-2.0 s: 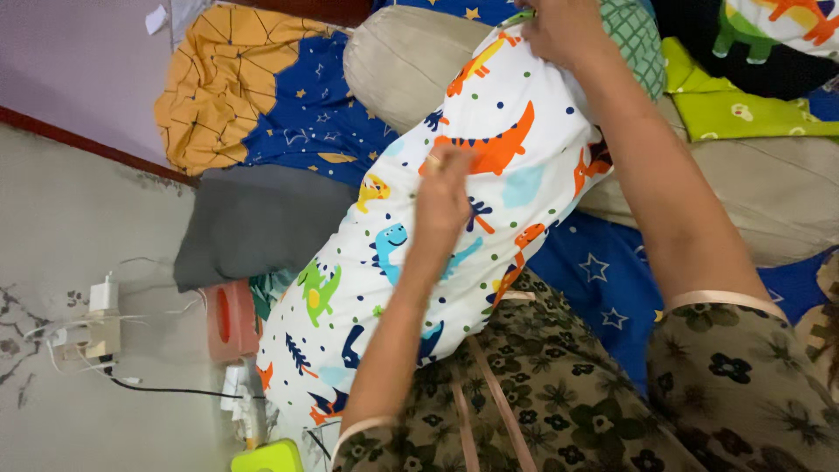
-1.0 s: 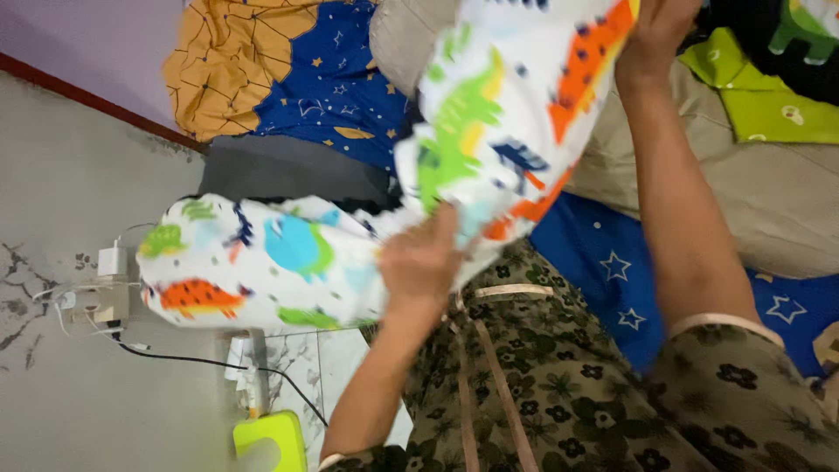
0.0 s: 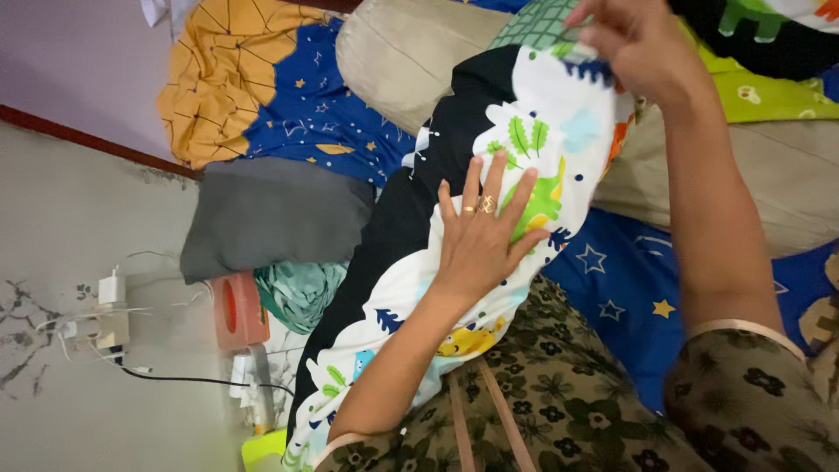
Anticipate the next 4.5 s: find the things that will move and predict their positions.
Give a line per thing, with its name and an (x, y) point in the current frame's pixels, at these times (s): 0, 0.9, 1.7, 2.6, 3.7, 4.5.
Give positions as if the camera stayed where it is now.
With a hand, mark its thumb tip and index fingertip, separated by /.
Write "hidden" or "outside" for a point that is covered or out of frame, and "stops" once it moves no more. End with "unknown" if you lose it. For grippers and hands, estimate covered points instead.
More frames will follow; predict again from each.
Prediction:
bolster pillow with dinosaur-print cover: (459, 223) (469, 215) (465, 220) (461, 241) (430, 196) (401, 174)
left hand: (548, 235)/(533, 174) (525, 171)/(514, 119) (542, 188)/(547, 143) (523, 269)/(537, 208) (405, 204)/(409, 176) (422, 195)/(420, 176)
right hand: (590, 39)/(587, 33) (505, 88)/(515, 65) (488, 55)/(488, 42) (534, 68)/(563, 29) (452, 183)/(436, 125) (512, 196)/(519, 149)

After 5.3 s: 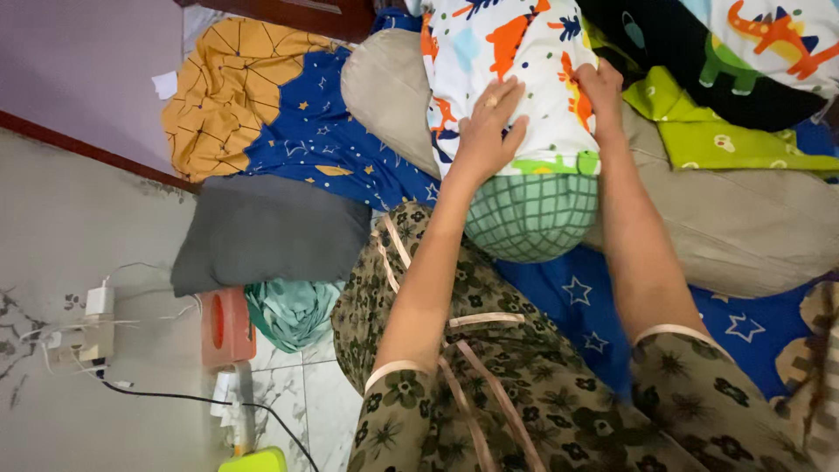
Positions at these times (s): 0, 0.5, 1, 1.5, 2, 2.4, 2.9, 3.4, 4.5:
bolster pillow with dinosaur-print cover: (514, 98) (514, 116) (521, 108) (525, 128) (530, 102) (536, 91) (531, 97) (529, 116) (528, 116)
left hand: (524, 123)/(522, 86) (494, 173)/(492, 152) (513, 169)/(516, 162) (475, 207)/(474, 190) (495, 171)/(509, 142) (457, 171)/(447, 148) (492, 213)/(497, 205) (506, 221)/(471, 187) (602, 237)/(619, 224)
right hand: (582, 71)/(578, 78) (536, 194)/(548, 143) (525, 136)/(526, 115) (533, 258)/(512, 194) (529, 180)/(540, 138) (578, 143)/(594, 116) (504, 181)/(518, 140) (619, 180)/(622, 179) (548, 210)/(567, 192)

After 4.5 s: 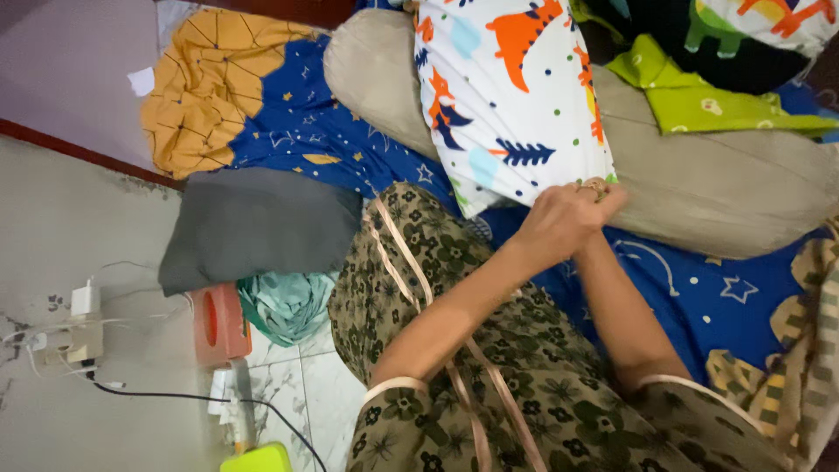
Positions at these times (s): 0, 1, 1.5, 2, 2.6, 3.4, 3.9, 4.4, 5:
bolster pillow with dinosaur-print cover: (514, 92) (516, 78) (510, 75) (510, 85) (512, 98) (518, 103) (524, 101) (512, 95) (499, 100)
left hand: (594, 208)/(611, 193) (465, 186)/(461, 173) (492, 172)/(484, 155) (478, 207)/(479, 211) (489, 211)/(484, 221) (495, 227)/(489, 232) (473, 222)/(496, 234) (479, 200)/(487, 213) (468, 195)/(476, 214)
right hand: (539, 188)/(557, 169) (501, 138)/(530, 97) (500, 166)/(530, 109) (497, 147)/(495, 122) (548, 163)/(549, 145) (488, 213)/(502, 216) (481, 313)/(493, 306) (533, 191)/(536, 164) (503, 196)/(511, 181)

